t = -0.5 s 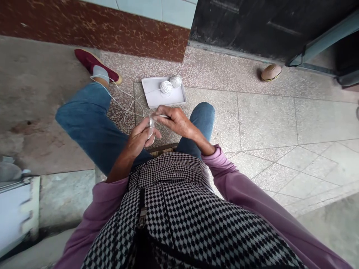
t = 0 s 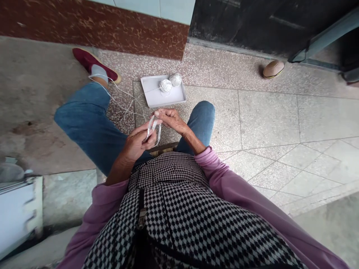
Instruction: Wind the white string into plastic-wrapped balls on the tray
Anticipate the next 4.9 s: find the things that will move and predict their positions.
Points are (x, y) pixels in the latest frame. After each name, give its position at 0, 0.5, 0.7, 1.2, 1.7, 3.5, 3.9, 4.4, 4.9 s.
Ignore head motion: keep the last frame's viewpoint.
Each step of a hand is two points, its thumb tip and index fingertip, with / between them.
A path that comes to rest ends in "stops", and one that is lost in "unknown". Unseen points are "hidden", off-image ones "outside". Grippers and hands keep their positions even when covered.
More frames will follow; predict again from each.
white string bundle: (154, 127) (153, 122) (154, 122) (153, 126) (145, 131) (145, 133) (144, 118) (124, 113) (141, 134)
left hand: (156, 129)/(160, 127) (152, 120)/(152, 124) (151, 124)/(148, 129) (148, 128)/(147, 131) (140, 115)/(141, 126) (135, 124)/(149, 126) (149, 120)/(151, 123) (121, 103)/(136, 108) (135, 126)/(150, 132)
right hand: (145, 106)/(154, 118) (145, 118)/(153, 122) (151, 111)/(160, 117) (153, 112)/(164, 119) (152, 118)/(157, 126) (149, 117)/(158, 124) (151, 131)/(156, 139) (147, 155)/(155, 160) (148, 121)/(157, 129)

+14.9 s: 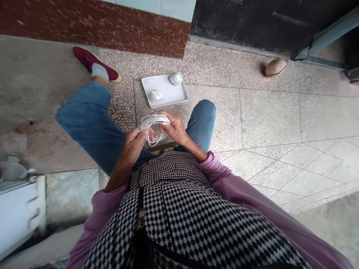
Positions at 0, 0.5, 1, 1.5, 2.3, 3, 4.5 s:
left hand: (150, 128)/(150, 139) (141, 119)/(144, 134) (143, 122)/(144, 134) (150, 126)/(146, 139) (152, 131)/(148, 126) (149, 132)/(147, 131) (150, 135)/(144, 140)
right hand: (152, 122)/(150, 120) (154, 120)/(156, 125) (144, 121)/(151, 127) (157, 117)/(159, 122) (158, 127)/(155, 124) (159, 127)/(154, 124) (162, 126)/(163, 126)

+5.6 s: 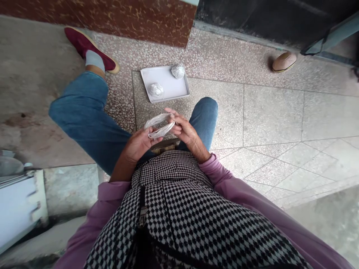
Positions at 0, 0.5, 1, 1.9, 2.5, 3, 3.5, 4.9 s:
white string bundle: (160, 126) (159, 125) (158, 133) (159, 119) (157, 116) (142, 112) (149, 119) (156, 124)
left hand: (152, 125)/(151, 133) (161, 135)/(159, 134) (150, 129)/(149, 130) (156, 119)/(155, 121) (160, 116)/(157, 121) (139, 107)/(143, 115) (150, 117)/(148, 117) (157, 130)/(150, 123)
right hand: (163, 115)/(160, 111) (164, 125)/(154, 110) (164, 134)/(159, 123) (158, 121)/(157, 115) (153, 119)/(153, 109) (158, 121)/(157, 118) (155, 131)/(161, 137) (149, 127)/(161, 136)

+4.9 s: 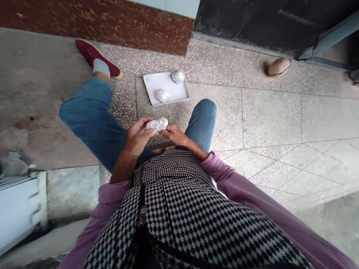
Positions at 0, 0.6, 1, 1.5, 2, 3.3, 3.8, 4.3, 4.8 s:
white string bundle: (158, 125) (159, 125) (152, 125) (157, 127) (154, 125) (161, 130) (176, 110) (168, 140) (176, 110)
left hand: (158, 129)/(152, 123) (161, 132)/(154, 125) (154, 127)/(147, 124) (156, 124)/(154, 120) (156, 127)/(150, 121) (165, 124)/(165, 119) (168, 128)/(168, 129) (168, 127)/(164, 130) (166, 128)/(167, 134)
right hand: (151, 128)/(162, 136) (153, 120)/(164, 128) (148, 137)/(160, 141) (150, 117)/(164, 129) (152, 118)/(163, 129) (162, 131)/(162, 132) (172, 109)/(174, 112) (168, 139)/(171, 138) (177, 114)/(176, 112)

